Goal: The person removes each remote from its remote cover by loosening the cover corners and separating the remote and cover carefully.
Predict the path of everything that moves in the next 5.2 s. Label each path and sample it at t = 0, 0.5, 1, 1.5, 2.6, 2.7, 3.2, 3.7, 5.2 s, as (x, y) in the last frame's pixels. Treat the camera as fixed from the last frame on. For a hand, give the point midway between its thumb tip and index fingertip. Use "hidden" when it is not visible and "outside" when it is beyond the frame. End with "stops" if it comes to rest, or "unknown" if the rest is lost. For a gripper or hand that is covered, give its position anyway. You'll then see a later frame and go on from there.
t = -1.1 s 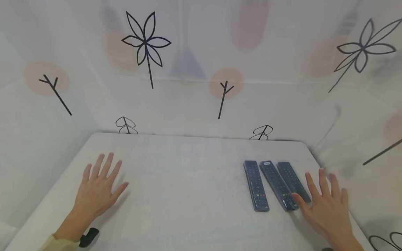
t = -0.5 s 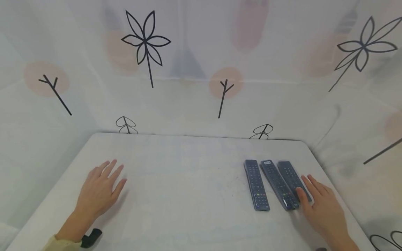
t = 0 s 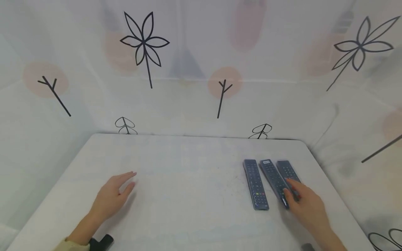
black remote control: (256, 184) (256, 184) (256, 184) (252, 183) (234, 195) (231, 196) (220, 203) (217, 203) (213, 205)
translucent silicone remote cover: (256, 184) (256, 184) (256, 184) (252, 183) (234, 195) (231, 196) (220, 203) (217, 203) (213, 205)
left hand: (139, 179) (150, 182) (160, 187) (169, 187) (184, 176) (186, 176) (197, 178) stops
right hand: (293, 187) (276, 190) (268, 190) (266, 189) (246, 199) (243, 200) (233, 207) (229, 205) (223, 206)

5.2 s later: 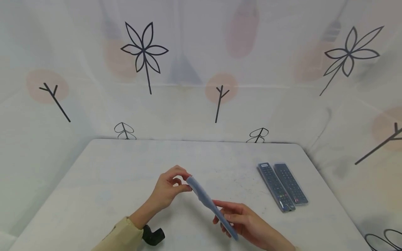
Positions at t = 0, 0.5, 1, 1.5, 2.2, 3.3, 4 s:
black remote control: (212, 207) (211, 209) (206, 197) (205, 194) (202, 190) stops
translucent silicone remote cover: (212, 207) (211, 209) (206, 197) (206, 196) (202, 192) stops
left hand: (198, 183) (198, 186) (199, 183) (206, 185) (209, 180) (213, 181) (213, 179)
right hand: (222, 208) (221, 210) (230, 193) (225, 186) (216, 179) (218, 176) (219, 173)

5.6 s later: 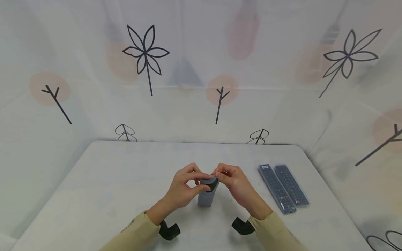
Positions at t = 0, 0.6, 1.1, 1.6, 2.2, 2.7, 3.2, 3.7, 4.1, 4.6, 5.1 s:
left hand: (216, 184) (214, 181) (213, 178) (213, 177) (212, 177) (212, 177) (210, 175) (208, 174) (207, 172) (207, 171) (207, 169)

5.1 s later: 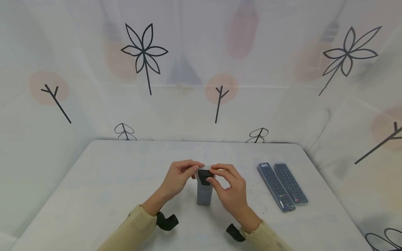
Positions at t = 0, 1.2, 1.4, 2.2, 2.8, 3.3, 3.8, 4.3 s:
left hand: (207, 168) (204, 173) (204, 173) (204, 176) (204, 175) (204, 175) (203, 178) (204, 180)

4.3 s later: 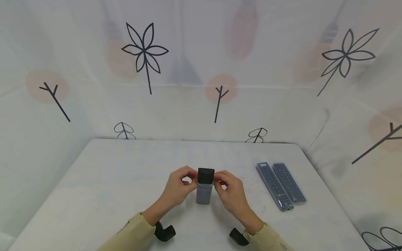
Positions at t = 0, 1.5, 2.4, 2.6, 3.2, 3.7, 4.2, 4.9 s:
left hand: (204, 179) (203, 188) (203, 195) stops
right hand: (218, 180) (217, 189) (215, 195) (215, 196) (215, 197) (215, 196) (219, 183) (221, 169)

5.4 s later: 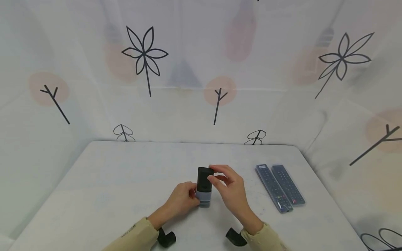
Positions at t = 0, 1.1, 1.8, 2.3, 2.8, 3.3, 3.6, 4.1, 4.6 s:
black remote control: (204, 188) (207, 188) (207, 188) (208, 185) (208, 180) (209, 177) (210, 176) (211, 176) (211, 179)
translucent silicone remote cover: (203, 199) (204, 198) (201, 198) (199, 195) (196, 184) (194, 180) stops
left hand: (203, 198) (202, 195) (204, 190) (202, 187) (197, 181) (193, 179) stops
right hand: (214, 173) (219, 173) (223, 174) (226, 171) (228, 168) (230, 169) (232, 169) (236, 174) (233, 178)

